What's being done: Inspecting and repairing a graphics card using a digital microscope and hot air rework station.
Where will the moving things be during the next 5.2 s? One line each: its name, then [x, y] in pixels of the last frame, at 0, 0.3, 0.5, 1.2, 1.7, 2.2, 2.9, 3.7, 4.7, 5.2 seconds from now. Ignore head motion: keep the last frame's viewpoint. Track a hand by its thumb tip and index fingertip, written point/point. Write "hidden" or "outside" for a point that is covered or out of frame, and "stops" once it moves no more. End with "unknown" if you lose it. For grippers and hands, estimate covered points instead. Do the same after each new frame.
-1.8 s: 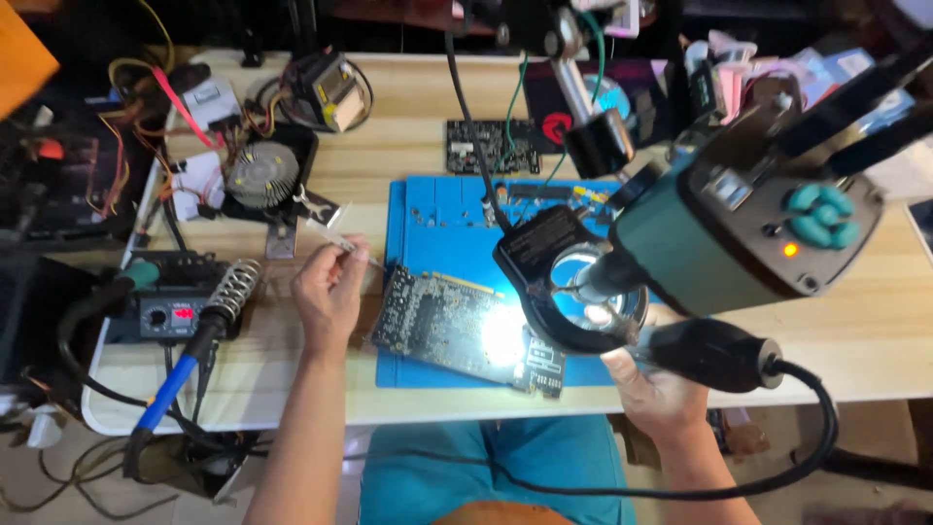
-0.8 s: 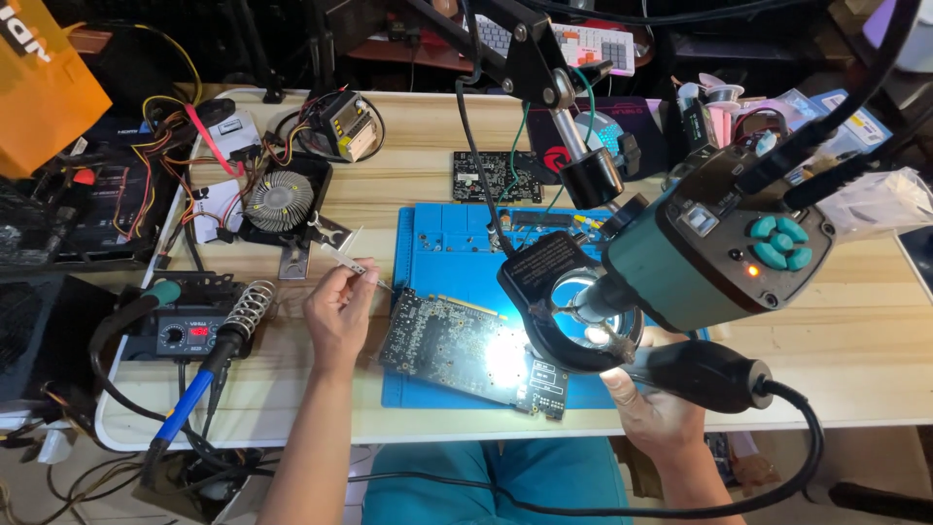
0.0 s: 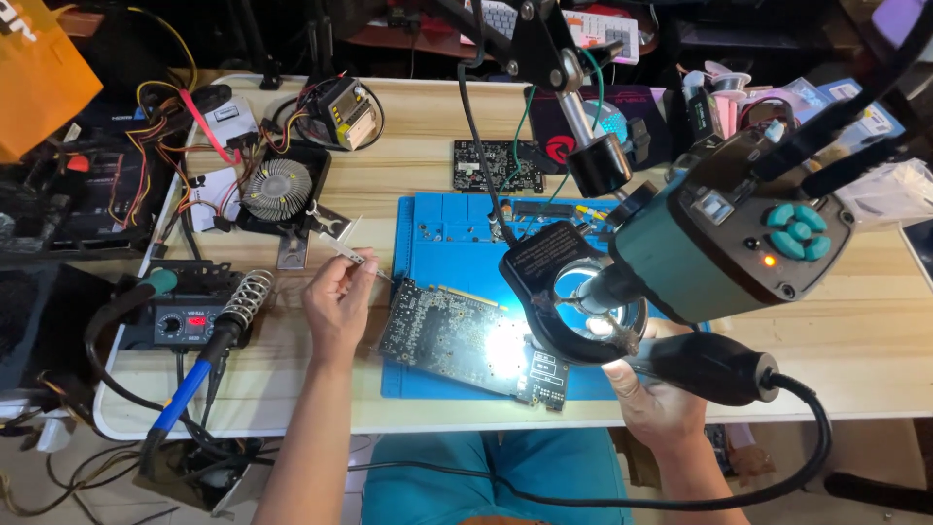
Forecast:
black hot air gun: [704, 366] [716, 362] [720, 350] [724, 346] [720, 345] [716, 347] [707, 349] [707, 347] [702, 342] [699, 343]
right hand: [614, 360]/[632, 371] [618, 350]/[646, 358] [615, 346]/[638, 355] [619, 341]/[637, 320] [615, 332]/[632, 308] [603, 327]/[625, 312] [623, 350]/[632, 315] [620, 352]/[621, 323] [619, 347]/[623, 321] [619, 348]/[623, 315]

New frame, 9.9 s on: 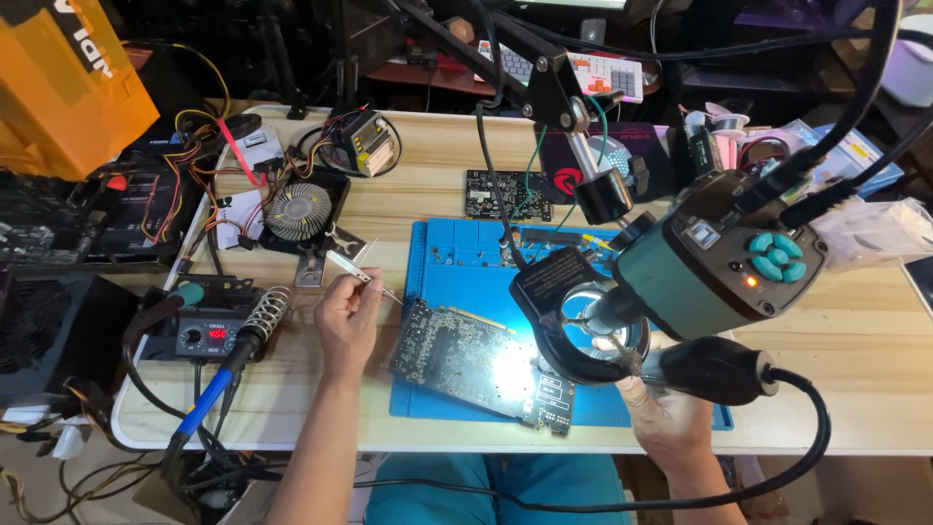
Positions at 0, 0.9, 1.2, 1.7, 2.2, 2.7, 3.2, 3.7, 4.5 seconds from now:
right hand: [625, 375]/[631, 340] [626, 376]/[631, 364] [624, 376]/[628, 344] [623, 373]/[625, 345] [627, 373]/[634, 340] [625, 375]/[638, 330] [625, 376]/[632, 351] [626, 375]/[626, 363] [625, 373]/[627, 368]

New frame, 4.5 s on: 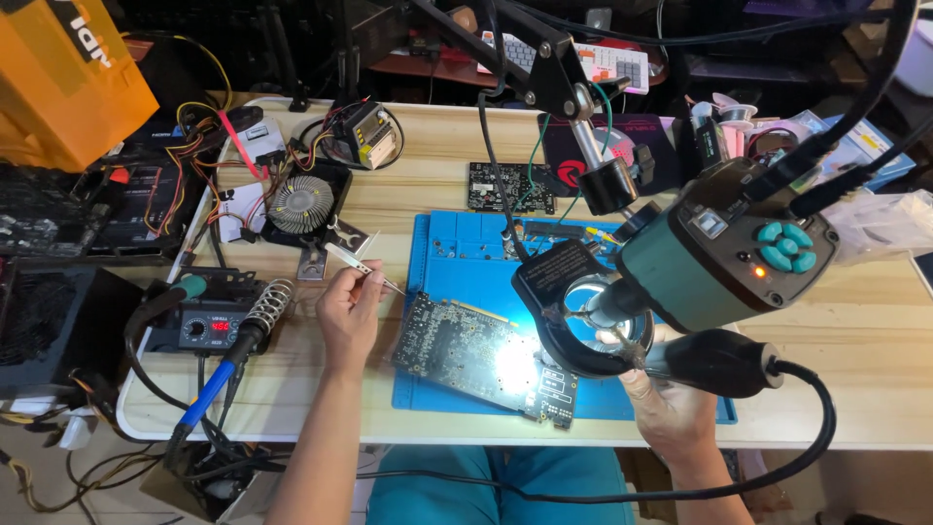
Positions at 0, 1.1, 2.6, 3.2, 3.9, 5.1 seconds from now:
right hand: [629, 366]/[630, 361] [631, 362]/[638, 350] [631, 355]/[634, 349] [620, 346]/[637, 364] [629, 340]/[640, 342] [632, 366]/[646, 357]

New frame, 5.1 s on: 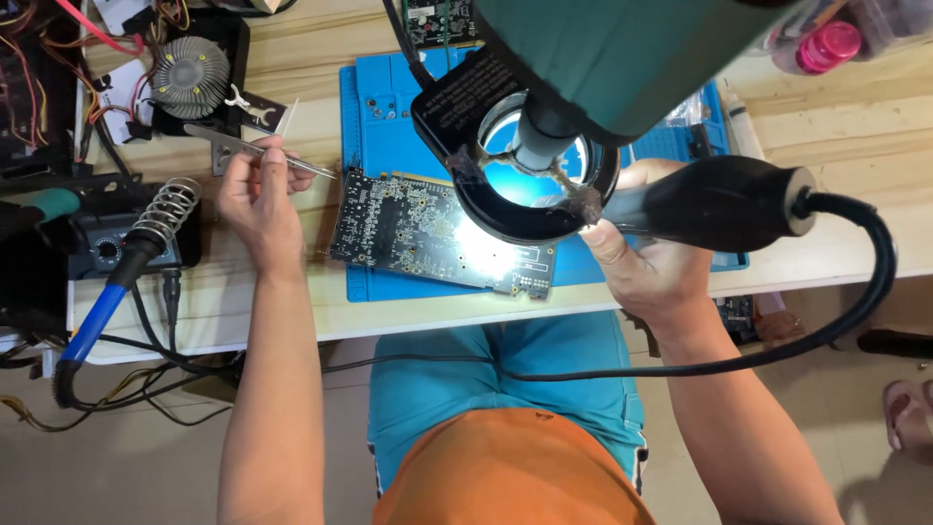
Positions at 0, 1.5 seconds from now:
right hand: [594, 221]/[613, 206] [602, 226]/[620, 152]

